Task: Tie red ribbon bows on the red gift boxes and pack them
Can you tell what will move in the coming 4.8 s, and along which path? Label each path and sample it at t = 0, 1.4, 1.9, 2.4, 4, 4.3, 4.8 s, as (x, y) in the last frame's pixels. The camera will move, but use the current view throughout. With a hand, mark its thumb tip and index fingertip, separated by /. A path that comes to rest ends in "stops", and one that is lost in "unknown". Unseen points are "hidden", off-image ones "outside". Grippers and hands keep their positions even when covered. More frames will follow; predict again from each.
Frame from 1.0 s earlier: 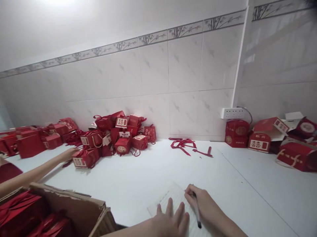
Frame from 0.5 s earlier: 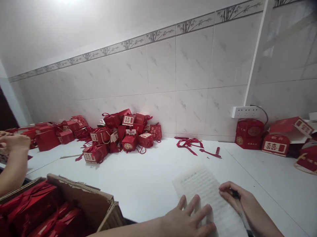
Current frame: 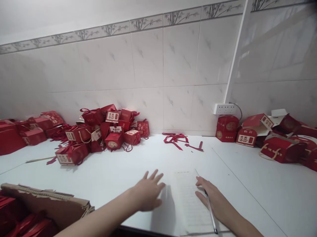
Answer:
red gift box with ribbon bow and cord handles: (114, 141) hidden (120, 137) (132, 139) (172, 171) (176, 172) (176, 175)
pen with black cap: (210, 207) (200, 200) (195, 198) (202, 210) (192, 170) (192, 170) hidden
white lined notepad: (195, 203) (192, 216) stops
right hand: (199, 190)/(195, 181) (190, 197)/(184, 181) (188, 194)/(181, 179) (189, 189)/(183, 186) (174, 192)/(181, 155) (172, 195)/(187, 157) (175, 193)/(183, 160)

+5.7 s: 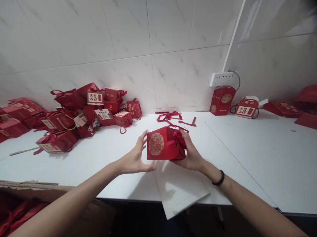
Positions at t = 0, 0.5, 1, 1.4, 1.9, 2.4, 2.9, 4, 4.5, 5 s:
red gift box with ribbon bow and cord handles: (165, 144) (164, 151) (164, 153) (164, 153) (165, 153) (165, 153) (164, 154) (164, 157) stops
left hand: (156, 167)/(149, 130) (156, 153)/(157, 139) (155, 154)/(156, 141) (154, 149)/(154, 141) (158, 157)/(162, 145) (161, 151)/(160, 151) (159, 151)/(159, 153) (163, 151)/(162, 152) stops
right hand: (169, 159)/(177, 129) (169, 161)/(168, 137) (176, 143)/(176, 141) (173, 145)/(177, 149) (173, 144)/(177, 149) (172, 146)/(176, 151) (172, 147)/(175, 152) (173, 159)/(182, 166) (171, 166)/(182, 176) (176, 173)/(187, 184)

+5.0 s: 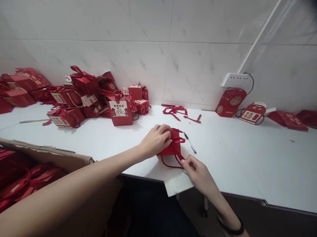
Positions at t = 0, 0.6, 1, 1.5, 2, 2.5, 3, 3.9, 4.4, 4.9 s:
red gift box with ribbon bow and cord handles: (170, 144) (166, 139) (159, 140) (161, 140) (152, 176) (152, 160) (150, 160) (149, 159) (148, 160) (149, 162)
left hand: (170, 138)/(168, 139) (166, 133)/(164, 135) (155, 130)/(151, 133) (116, 116)/(104, 121) (101, 122)/(77, 124) (99, 146)/(95, 146) (146, 152)/(137, 152) (141, 150)/(129, 163) (136, 156)/(128, 168) (136, 155)/(131, 162)
right hand: (181, 158)/(189, 169) (216, 170)/(229, 183) (211, 147)/(216, 157) (211, 113)/(211, 117) (206, 108)/(207, 113) (219, 151)/(228, 156) (160, 152)/(169, 157) (160, 149)/(164, 157) (162, 153)/(167, 157) (144, 148)/(144, 152)

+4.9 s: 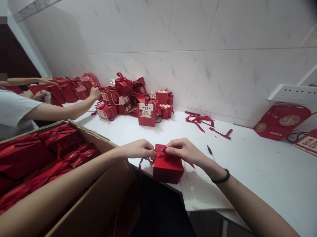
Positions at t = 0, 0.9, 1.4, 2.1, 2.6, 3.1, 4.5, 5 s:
left hand: (156, 154)/(151, 160) (168, 145)/(172, 145) (164, 142)/(166, 142) (165, 153)/(166, 155) (169, 150)/(170, 158) (168, 151)/(169, 159) (169, 150)/(171, 156) (169, 148)/(171, 155)
right hand: (165, 150)/(165, 154) (168, 151)/(165, 151) (167, 154)/(164, 156) (167, 149)/(169, 146) (173, 148)/(171, 150) (172, 153)/(175, 157) (172, 149)/(174, 156) (175, 147)/(177, 154)

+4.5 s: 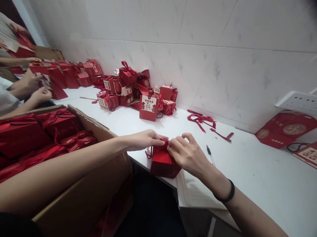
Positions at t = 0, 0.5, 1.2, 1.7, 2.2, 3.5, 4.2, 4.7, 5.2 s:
left hand: (168, 145)/(169, 152) (168, 144)/(169, 151) (161, 146)/(160, 148) (160, 148)/(160, 149) (158, 149)/(155, 151) (156, 147)/(153, 148) (167, 149)/(166, 150) (167, 150)/(166, 151) (167, 151)/(172, 148)
right hand: (171, 144)/(173, 152) (174, 143)/(176, 150) (172, 148)/(188, 162) (168, 147)/(179, 157) (170, 151)/(179, 157) (183, 156)/(188, 157) (176, 147)/(176, 147) (173, 138)/(177, 143) (177, 137)/(185, 146)

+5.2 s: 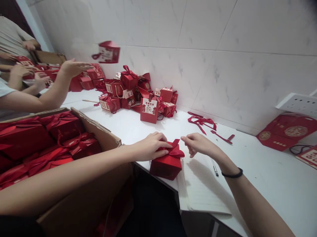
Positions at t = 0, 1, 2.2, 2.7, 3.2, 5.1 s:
red gift box with ribbon bow and cord handles: (166, 162) (169, 163) (48, 133) hidden (13, 166) hidden
pen with black cap: (214, 167) (214, 167) hidden hidden hidden (201, 162)
left hand: (168, 152)/(173, 149) (161, 151)/(155, 150) outside/(30, 129) unknown
right hand: (178, 139)/(186, 148) (184, 155)/(191, 160) unknown

